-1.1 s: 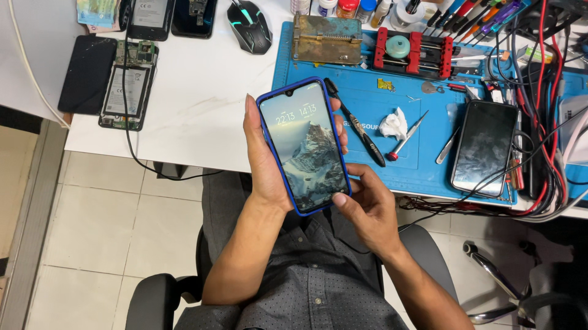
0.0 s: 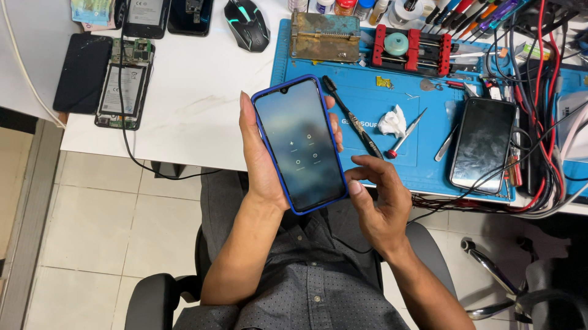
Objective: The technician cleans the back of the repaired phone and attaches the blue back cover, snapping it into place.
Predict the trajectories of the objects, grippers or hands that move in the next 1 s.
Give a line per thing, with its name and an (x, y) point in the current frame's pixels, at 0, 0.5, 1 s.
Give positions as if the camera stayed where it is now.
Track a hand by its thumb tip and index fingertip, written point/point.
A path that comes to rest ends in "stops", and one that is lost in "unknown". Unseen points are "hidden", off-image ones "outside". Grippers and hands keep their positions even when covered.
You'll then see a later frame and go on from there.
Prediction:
right hand: (353, 187)/(358, 165) (324, 216)/(330, 171) (325, 213)/(336, 168)

